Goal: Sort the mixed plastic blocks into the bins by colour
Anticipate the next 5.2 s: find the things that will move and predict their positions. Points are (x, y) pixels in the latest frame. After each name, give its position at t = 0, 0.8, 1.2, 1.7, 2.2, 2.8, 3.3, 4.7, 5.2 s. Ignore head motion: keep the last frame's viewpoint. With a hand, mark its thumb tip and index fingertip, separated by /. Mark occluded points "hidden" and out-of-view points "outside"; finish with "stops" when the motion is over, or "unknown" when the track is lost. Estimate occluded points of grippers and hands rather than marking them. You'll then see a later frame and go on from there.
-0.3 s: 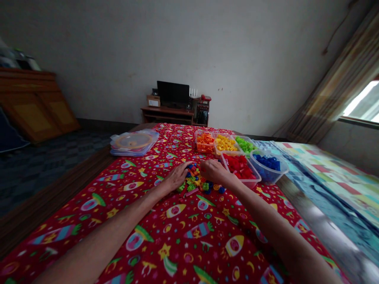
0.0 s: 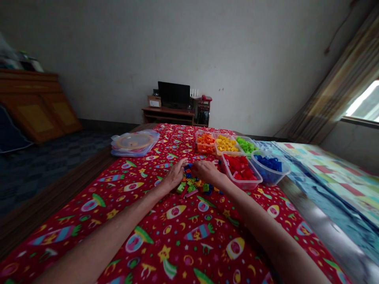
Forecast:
left hand: (185, 167)/(189, 160) (186, 169)/(191, 162) (186, 169)/(191, 162) (187, 170)/(192, 164) (186, 170)/(192, 166) (187, 170)/(192, 166) (184, 171)/(192, 165) (180, 189)/(182, 184) (178, 172)/(175, 176)
right hand: (195, 169)/(196, 169) (242, 149)/(241, 152) (237, 162)/(231, 165) (238, 163)/(232, 160) (239, 160)/(229, 160) (238, 155)/(231, 153) (202, 169)/(202, 170) (194, 189)/(194, 188) (189, 192)/(191, 196)

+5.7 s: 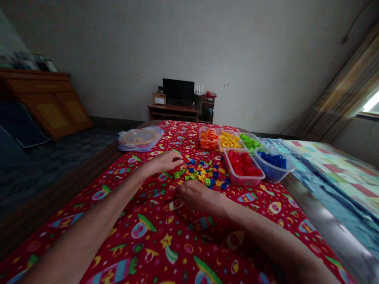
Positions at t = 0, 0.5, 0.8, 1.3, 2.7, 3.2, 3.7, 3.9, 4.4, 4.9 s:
left hand: (184, 162)/(178, 167) (200, 162)/(198, 162) (197, 159)/(199, 157) (184, 161)/(186, 163) (182, 176)/(184, 175) (187, 175)/(186, 176) (191, 166)/(192, 166) (195, 167)/(195, 162) (192, 169)/(195, 168) (190, 167)/(192, 166)
right hand: (182, 197)/(184, 199) (200, 153)/(203, 160) (200, 155)/(202, 162) (237, 146)/(236, 152) (213, 171)/(209, 172) (218, 168)/(215, 168) (211, 173)/(207, 173) (210, 174)/(208, 172) (210, 171)/(210, 177) (180, 230)/(179, 233)

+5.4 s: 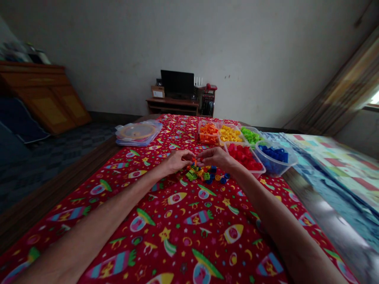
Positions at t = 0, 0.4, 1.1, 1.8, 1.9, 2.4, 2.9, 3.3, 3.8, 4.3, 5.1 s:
bunch of red blocks: (194, 159) (199, 162) (201, 163) (202, 162) (207, 156) hidden hidden hidden hidden hidden hidden
left hand: (193, 163)/(195, 160) (195, 163)/(196, 160) (195, 164)/(196, 161) (184, 148)/(186, 155) (183, 149)/(185, 155) (184, 154)/(186, 153) (189, 157)/(192, 153) (196, 163)/(200, 157) (196, 163)/(199, 157) (202, 179)/(203, 160) (195, 159)/(197, 154)
right hand: (201, 163)/(196, 159) (204, 167)/(194, 159) (202, 168)/(194, 160) (204, 164)/(195, 156) (209, 158)/(200, 151) (248, 140)/(242, 136) (213, 161)/(208, 161) (212, 161)/(208, 161) (242, 142)/(235, 141) (227, 144)/(222, 145) (214, 160)/(208, 162)

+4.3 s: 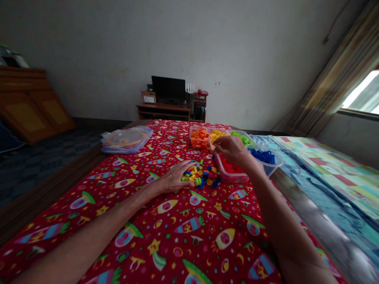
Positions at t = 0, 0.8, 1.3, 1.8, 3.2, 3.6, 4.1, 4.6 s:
bunch of green blocks: hidden hidden hidden hidden (166, 163) (167, 164) (181, 158) (203, 158)
left hand: (194, 185)/(195, 165) (185, 165)/(188, 159) (180, 157)/(179, 156) (180, 161)/(180, 163) (168, 167)/(171, 165) (169, 168)/(171, 164) (184, 161)/(185, 159) (175, 154)/(177, 148)
right hand: (217, 148)/(212, 150) (205, 165)/(200, 167) (198, 163)/(186, 162) (191, 160)/(187, 164) (176, 187)/(175, 186) (181, 186)/(180, 186) (190, 157)/(186, 163) (194, 150)/(197, 154)

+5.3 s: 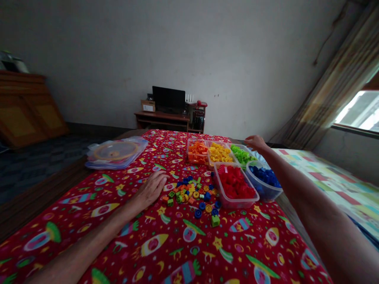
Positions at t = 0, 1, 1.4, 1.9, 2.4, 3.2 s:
bunch of green blocks: (173, 198) (173, 198) (175, 196) (179, 185) (197, 188) hidden
left hand: (165, 179)/(169, 179) (172, 191)/(173, 189) (172, 201)/(176, 196) (178, 188)/(179, 182) (167, 174)/(172, 175) (166, 180)/(170, 181)

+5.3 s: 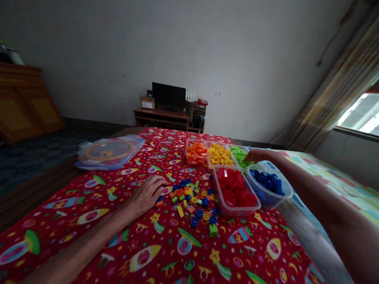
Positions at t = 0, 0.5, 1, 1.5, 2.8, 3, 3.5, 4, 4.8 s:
small blue block: hidden hidden hidden hidden hidden hidden (177, 185) (271, 161) hidden
small blue block: hidden hidden hidden hidden hidden hidden hidden (162, 198) (172, 193)
left hand: (164, 187)/(168, 186) (164, 188)/(168, 187) (164, 187)/(168, 187) (164, 187)/(168, 187) (177, 197)/(175, 196) (175, 196)/(173, 196) (176, 185)/(169, 182) (162, 199)/(161, 197) (178, 202)/(174, 197)

